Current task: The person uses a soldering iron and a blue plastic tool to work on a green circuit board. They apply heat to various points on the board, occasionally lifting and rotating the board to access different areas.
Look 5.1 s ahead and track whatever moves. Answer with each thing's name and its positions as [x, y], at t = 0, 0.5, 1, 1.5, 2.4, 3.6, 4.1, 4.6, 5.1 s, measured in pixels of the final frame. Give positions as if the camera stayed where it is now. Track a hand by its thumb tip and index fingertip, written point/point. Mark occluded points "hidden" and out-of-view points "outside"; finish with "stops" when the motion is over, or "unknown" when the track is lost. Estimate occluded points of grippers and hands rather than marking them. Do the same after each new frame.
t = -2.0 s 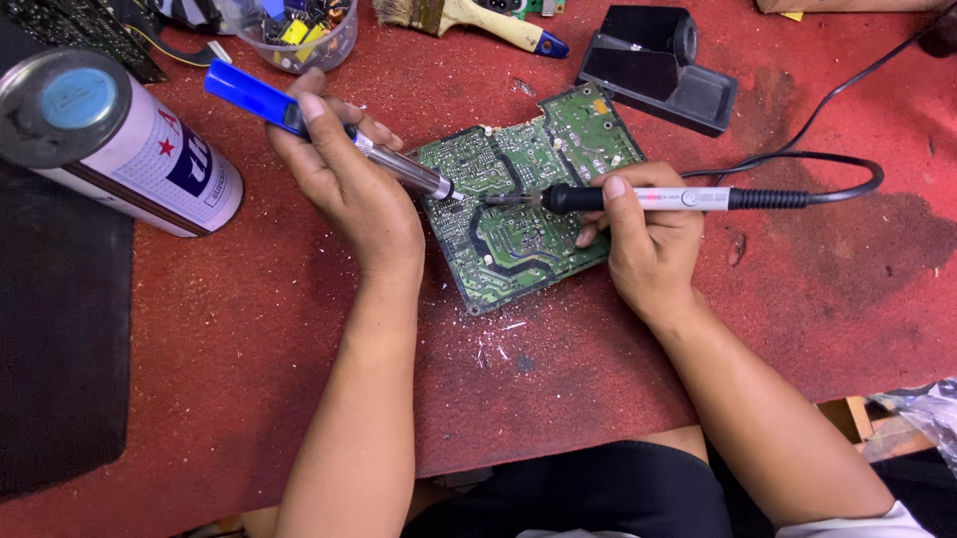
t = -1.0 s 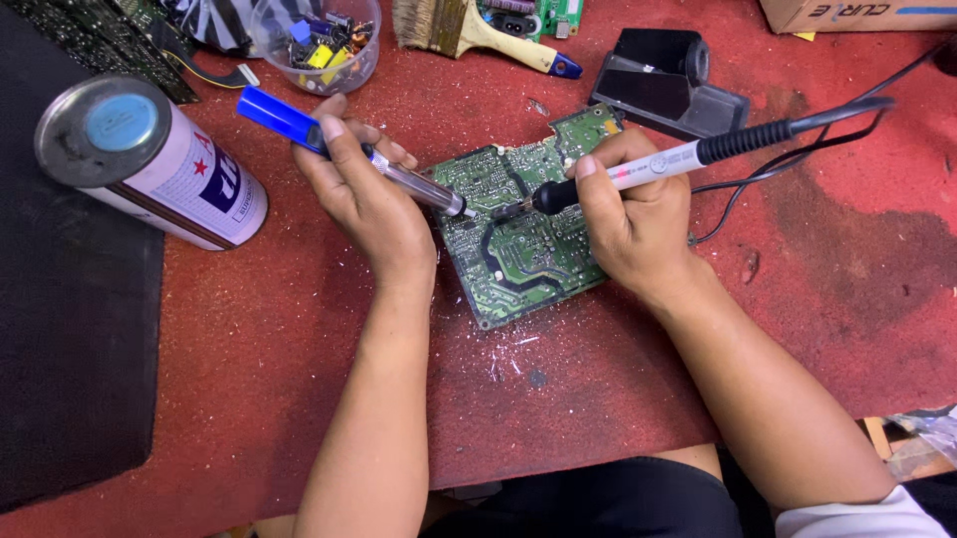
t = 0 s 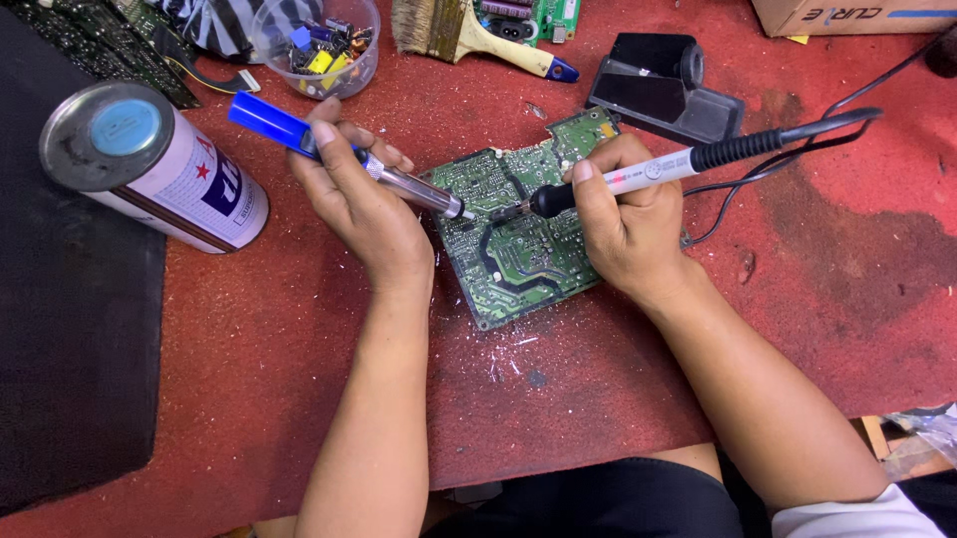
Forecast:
soldering iron: [628, 178] [629, 180] [629, 181] [630, 181] [625, 195] [635, 181] [640, 171] [733, 122] [717, 134]
blue desoldering pump: [348, 155] [353, 155] [359, 155] [366, 156] [368, 156] [370, 156] [374, 157] [469, 127] [284, 136]
left hand: [320, 137]/[331, 111] [327, 137]/[333, 111] [336, 136]/[344, 110] [343, 138]/[352, 110] [344, 139]/[353, 110] [349, 139]/[358, 110] [354, 140]/[361, 113] [510, 142]/[476, 91] [260, 119]/[279, 94]
right hand: [583, 165]/[578, 183] [583, 165]/[581, 186] [582, 168]/[583, 188] [585, 165]/[582, 186] [578, 180]/[582, 194] [590, 165]/[584, 184] [596, 156]/[591, 179] [703, 91]/[682, 117] [686, 110]/[659, 140]

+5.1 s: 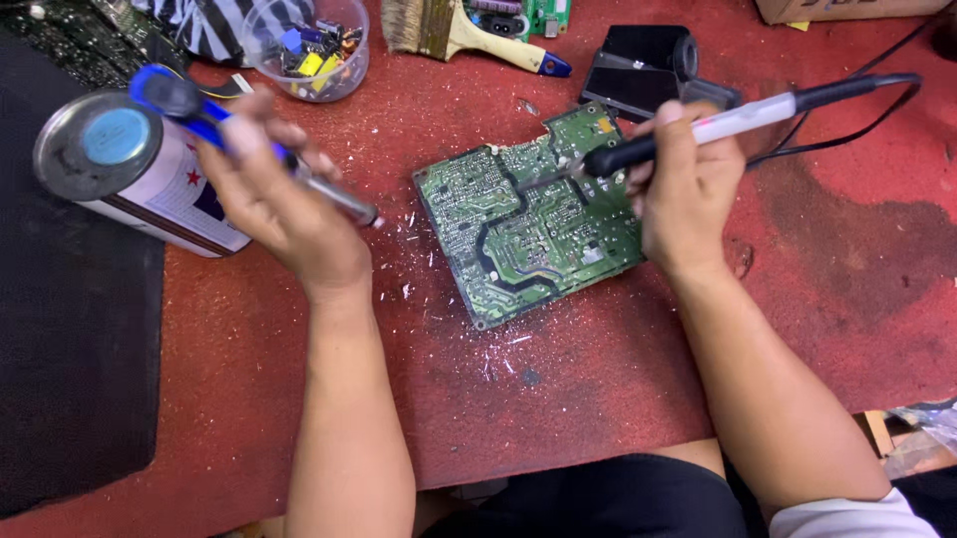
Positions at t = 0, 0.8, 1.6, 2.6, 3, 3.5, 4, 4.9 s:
soldering iron: [703, 130] [664, 150] [668, 148] [645, 153] [625, 163] [622, 164] [609, 183] [603, 175]
blue desoldering pump: [262, 146] [276, 163] [290, 162] [338, 149] [337, 147] [338, 147] [339, 147] [333, 157]
left hand: [236, 131]/[257, 105] [251, 151]/[240, 107] [249, 140]/[256, 111] [338, 130]/[327, 101] [341, 127]/[333, 99] [343, 127]/[338, 99] [344, 129]/[338, 99] [322, 141]/[316, 108]
right hand: [671, 107]/[645, 137] [635, 126]/[617, 153] [636, 121]/[617, 153] [607, 132]/[613, 157] [581, 148]/[591, 165] [579, 151]/[586, 168] [566, 167]/[575, 188] [560, 159]/[572, 184]

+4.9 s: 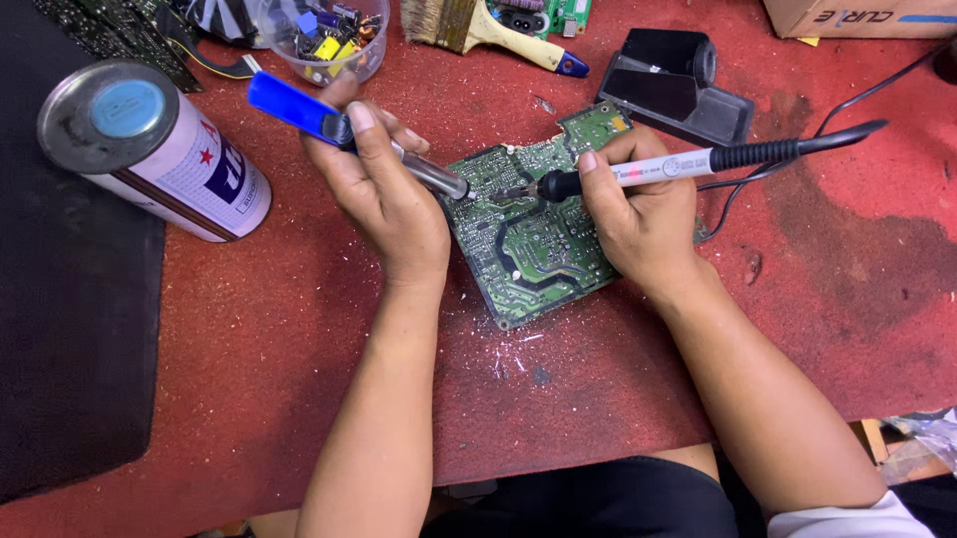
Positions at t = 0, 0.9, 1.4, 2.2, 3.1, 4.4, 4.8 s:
green circuit board: [550, 214] [550, 214] [550, 214] [550, 214] [562, 211] [573, 213] [573, 213]
soldering iron: [632, 173] [656, 154] [737, 130] [699, 144] [695, 148] [720, 152] [807, 162]
blue desoldering pump: [363, 139] [389, 135] [539, 120] [322, 132] [409, 124] [402, 132] [396, 130]
left hand: [354, 121]/[348, 87] [386, 117]/[380, 83] [573, 141]/[548, 72] [292, 98]/[278, 56] [397, 95]/[415, 62] [386, 117]/[382, 81] [375, 114]/[373, 77]
right hand: [589, 155]/[599, 181] [612, 134]/[615, 160] [701, 96]/[698, 121] [658, 118]/[660, 143] [653, 123]/[655, 145] [680, 127]/[673, 164] [802, 132]/[769, 152]

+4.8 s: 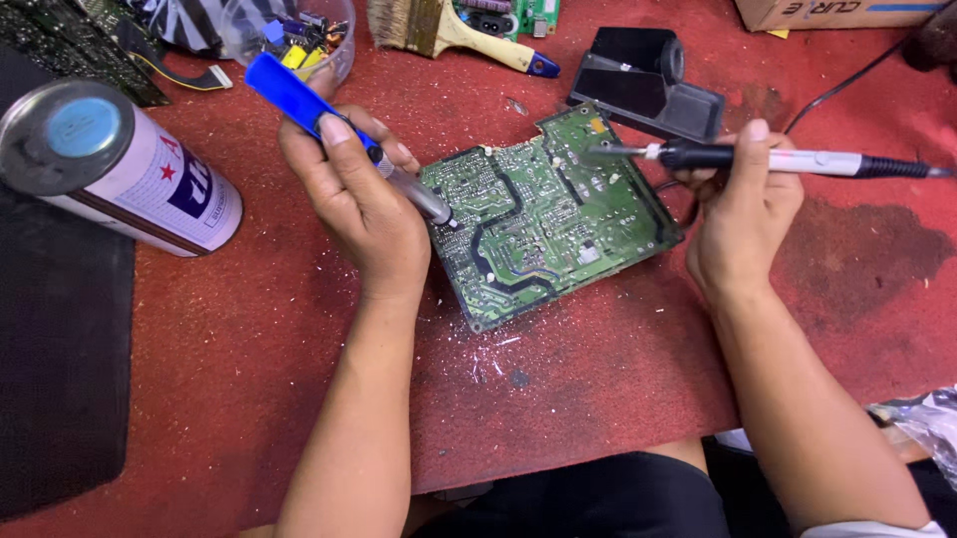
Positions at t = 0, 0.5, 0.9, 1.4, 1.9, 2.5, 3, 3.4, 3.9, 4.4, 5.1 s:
green circuit board: [541, 217] [528, 227] [535, 225] [534, 188] [565, 147] [553, 109] [538, 119] [540, 121] [549, 150] [533, 149] [521, 142]
soldering iron: [770, 158] [741, 183] [759, 172] [795, 160] [852, 150] [853, 149] [815, 145] [821, 146] [815, 149] stops
blue desoldering pump: [353, 142] [345, 137] [377, 138] [434, 257] [426, 194] [422, 171] [373, 167] [394, 174] [428, 189] [366, 171] [372, 144]
left hand: [329, 127]/[327, 89] [330, 134]/[324, 81] [429, 127]/[405, 122] [511, 280]/[500, 234] [459, 140]/[450, 164] [426, 155]/[405, 45] [404, 161]/[356, 25] [420, 166]/[383, 44] [456, 169]/[446, 176] [444, 163]/[369, 128] [428, 114]/[414, 137]
right hand: [763, 129]/[733, 149] [733, 149]/[690, 177] [748, 134]/[706, 166] [805, 122]/[758, 144] [889, 117]/[807, 138] [892, 114]/[802, 143] [854, 117]/[790, 122] [857, 116]/[789, 125] [842, 117]/[778, 123] [837, 119]/[775, 125] [841, 122]/[784, 121]

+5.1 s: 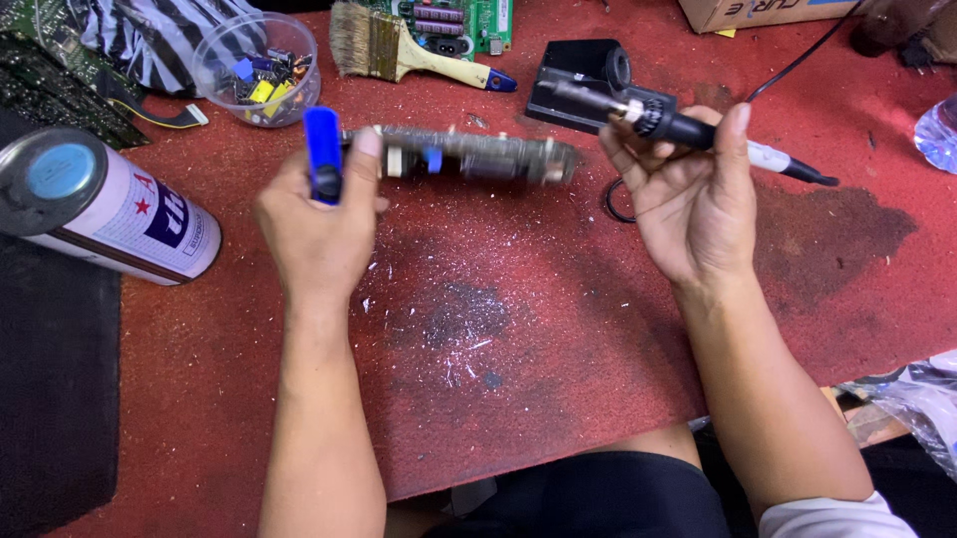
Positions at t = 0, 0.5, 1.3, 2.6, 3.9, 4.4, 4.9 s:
green circuit board: [464, 155] [468, 141] [508, 137] [510, 140] [485, 162] [487, 190] [476, 166]
soldering iron: [721, 142] [667, 157] [618, 214] [635, 181] [633, 172] [694, 160] [796, 148]
blue desoldering pump: [325, 167] [362, 187] [399, 193] [434, 186] [359, 231] [392, 217] [389, 231]
left hand: [373, 137]/[366, 158] [393, 212]/[359, 98] [450, 215]/[443, 174] [498, 195]/[436, 139] [390, 167]/[401, 173] [444, 265]/[418, 195] [459, 195]/[441, 187]
right hand: [745, 114]/[697, 117] [678, 131]/[634, 146] [541, 249]/[582, 196] [556, 212]/[610, 148] [583, 204]/[613, 147] [667, 152]/[669, 108] [795, 126]/[769, 93]

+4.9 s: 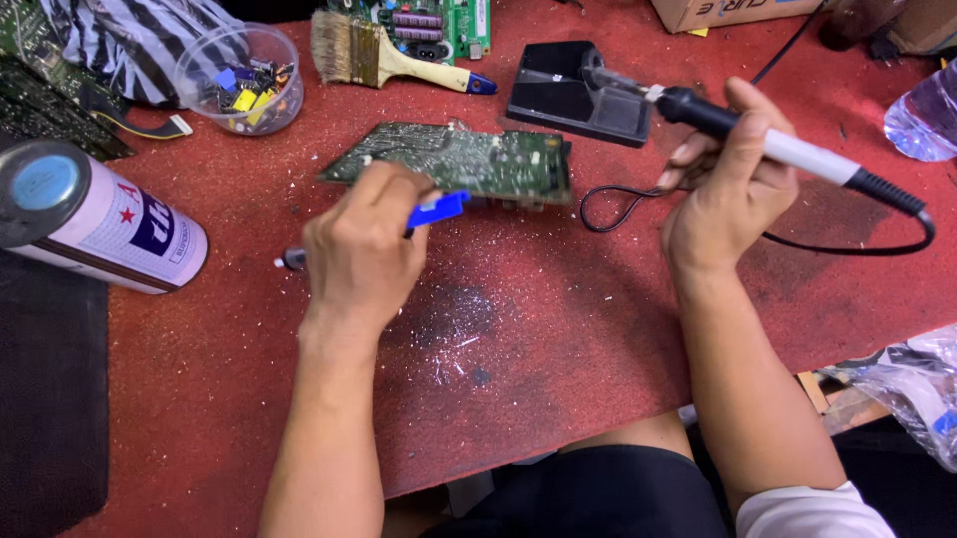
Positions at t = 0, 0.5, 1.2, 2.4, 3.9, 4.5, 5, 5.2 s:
green circuit board: [456, 164] [452, 158] [464, 162] [459, 187] [460, 209] stops
soldering iron: [763, 139] [778, 134] [587, 153] [715, 142] [694, 180] [699, 180] [662, 192] [663, 194]
blue desoldering pump: [374, 232] [375, 227] [398, 234] [378, 252] [219, 195] [284, 220] [357, 164] [381, 178]
left hand: [442, 195]/[424, 187] [430, 174]/[418, 178] [449, 181]/[444, 184] [451, 271]/[403, 184] [240, 156]/[181, 111] [287, 185]/[234, 155] [365, 116]/[338, 101] [396, 141]/[331, 112]
right hand: [760, 117]/[736, 87] [783, 112]/[747, 85] [510, 183]/[582, 110] [742, 120]/[673, 117] [681, 167]/[662, 169] [690, 163]/[667, 172] [642, 184]/[626, 188] [644, 183]/[626, 187]

